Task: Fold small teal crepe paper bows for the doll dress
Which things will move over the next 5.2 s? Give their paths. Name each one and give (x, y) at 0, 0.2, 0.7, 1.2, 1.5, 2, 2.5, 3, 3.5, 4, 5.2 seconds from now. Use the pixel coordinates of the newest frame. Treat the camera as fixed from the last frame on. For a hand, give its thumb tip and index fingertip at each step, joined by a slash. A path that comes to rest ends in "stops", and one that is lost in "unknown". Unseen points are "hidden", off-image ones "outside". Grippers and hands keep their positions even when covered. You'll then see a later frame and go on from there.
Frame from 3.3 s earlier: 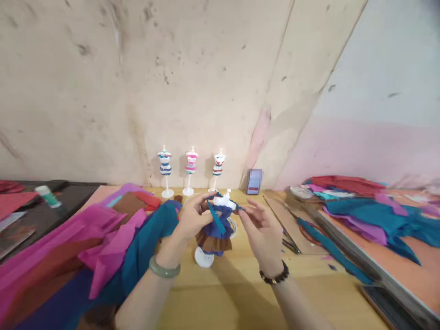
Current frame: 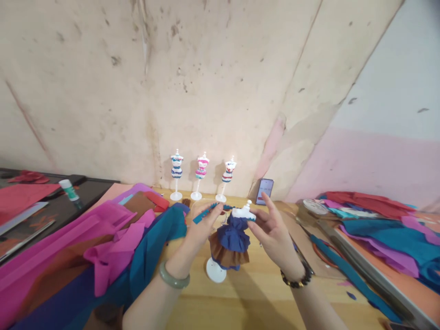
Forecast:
mini mannequin in blue and brown dress: (231, 241) (231, 241) (233, 238) (234, 238) (235, 239) (232, 239) (224, 242) (227, 241) (227, 240) (228, 237) (222, 238)
narrow teal crepe paper strip: hidden (206, 215) (215, 227) (229, 231) (238, 232) (239, 224) (239, 228) (239, 224) (238, 229) (236, 228) (226, 220)
right hand: (250, 220)/(262, 192) (250, 219)/(262, 193) (249, 217)/(259, 194) (247, 217)/(257, 197) (246, 218)/(256, 198) (246, 217)/(254, 200) (243, 221)/(248, 202) (247, 221)/(252, 212) (251, 215)/(252, 205) (248, 221)/(252, 207) (234, 228)/(233, 228)

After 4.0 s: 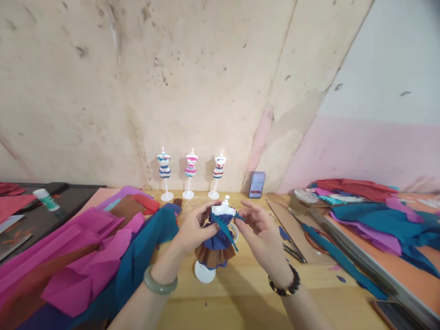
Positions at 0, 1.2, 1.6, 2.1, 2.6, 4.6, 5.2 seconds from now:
mini mannequin in blue and brown dress: (217, 238) (211, 239) (212, 241) (213, 241) (215, 239) (249, 239) (223, 237)
narrow teal crepe paper strip: (225, 228) (214, 221) (216, 220) (219, 217) (225, 215) (258, 231) (228, 210)
left hand: (221, 225)/(222, 203) (222, 217)/(216, 202) (221, 219)/(217, 203) (221, 220)/(217, 204) (223, 220)/(218, 205) (255, 252)/(250, 216) (223, 214)/(216, 202)
right hand: (237, 219)/(241, 205) (221, 229)/(221, 228) (220, 228)/(220, 232) (228, 220)/(225, 220) (229, 215)/(230, 213) (254, 212)/(239, 206) (230, 212)/(235, 190)

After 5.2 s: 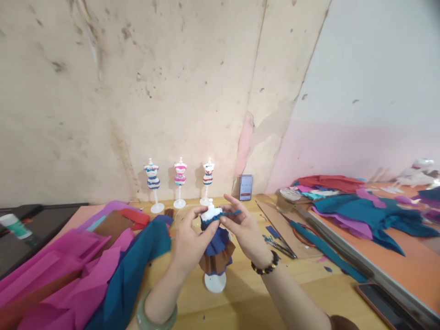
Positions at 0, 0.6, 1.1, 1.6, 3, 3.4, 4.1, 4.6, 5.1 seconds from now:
mini mannequin in blue and brown dress: (215, 245) (212, 242) (207, 241) (203, 238) stops
narrow teal crepe paper strip: (219, 216) (214, 216) (208, 217) (198, 213) (211, 225) (201, 245) stops
roll of white double-sided tape: (224, 240) (224, 240) (224, 240) (224, 240) (237, 238) (266, 251) (285, 287) (310, 293) (276, 299)
left hand: (214, 221)/(207, 209) (206, 219)/(201, 200) (201, 216)/(196, 199) (194, 212)/(187, 199) (200, 221)/(187, 194) (190, 230)/(176, 201) (237, 300)/(244, 283) (232, 302)/(233, 302) (224, 327)/(228, 317)
right hand: (221, 218)/(224, 196) (214, 218)/(219, 199) (213, 224)/(212, 212) (265, 228)/(260, 218) (235, 247)/(234, 251) (272, 267)/(268, 267) (296, 324)/(281, 320) (318, 328)/(305, 322) (255, 316)/(248, 317)

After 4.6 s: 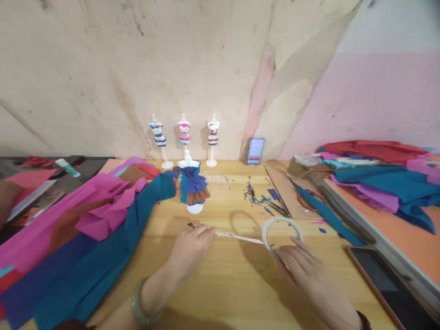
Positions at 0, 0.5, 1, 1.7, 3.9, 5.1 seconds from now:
roll of white double-sided tape: (282, 237) (232, 230) stops
small dark thread snips: (279, 209) (279, 209) (279, 209) (279, 209) hidden (225, 237)
left hand: (212, 233)/(214, 233) (205, 246)/(210, 242) (201, 247)/(208, 244) (231, 251)/(228, 246) (217, 228)/(221, 232) (214, 221)/(227, 234)
right hand: (281, 260)/(272, 255) (229, 244)/(224, 244) (225, 242)/(223, 247) (228, 243)/(225, 243) unknown

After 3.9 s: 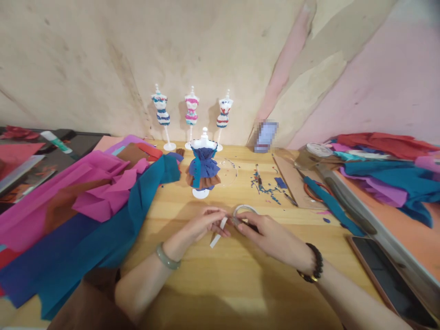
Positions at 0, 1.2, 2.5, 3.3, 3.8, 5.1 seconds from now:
small dark thread snips: hidden (237, 223) (278, 213) (278, 207) (278, 207) (276, 204)
left hand: (227, 214)/(229, 218) (224, 207)/(235, 220) (227, 211)/(234, 219) (233, 222)/(238, 211) (233, 221)/(232, 201) (235, 216)/(232, 219)

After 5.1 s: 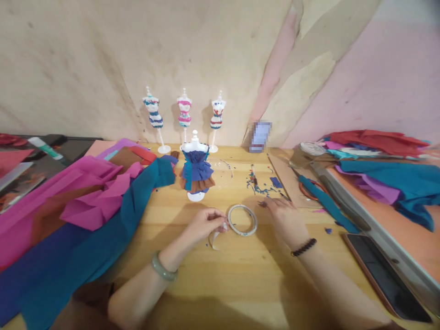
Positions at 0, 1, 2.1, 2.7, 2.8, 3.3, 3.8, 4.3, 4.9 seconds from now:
narrow teal crepe paper strip: (188, 174) (188, 174) (188, 174) (188, 174) (188, 174) (188, 174) (188, 174) (187, 184) hidden
small dark thread snips: (271, 204) (233, 223) (276, 218) (281, 221) (281, 221) (281, 221) (281, 221) hidden hidden
left hand: (230, 219)/(227, 222) (231, 219)/(227, 220) (230, 213)/(224, 217) (228, 214)/(227, 213) (224, 211)/(223, 208) (211, 211)/(213, 211) (166, 168)/(163, 154) (190, 163)/(185, 125) (193, 161)/(194, 125)
right hand: (267, 207)/(261, 202) (235, 222)/(240, 236) (272, 217)/(268, 212) (227, 216)/(228, 223) (227, 217)/(230, 223) (233, 214)/(237, 221) (227, 201)/(228, 207) (202, 164)/(199, 169) (205, 160)/(210, 167)

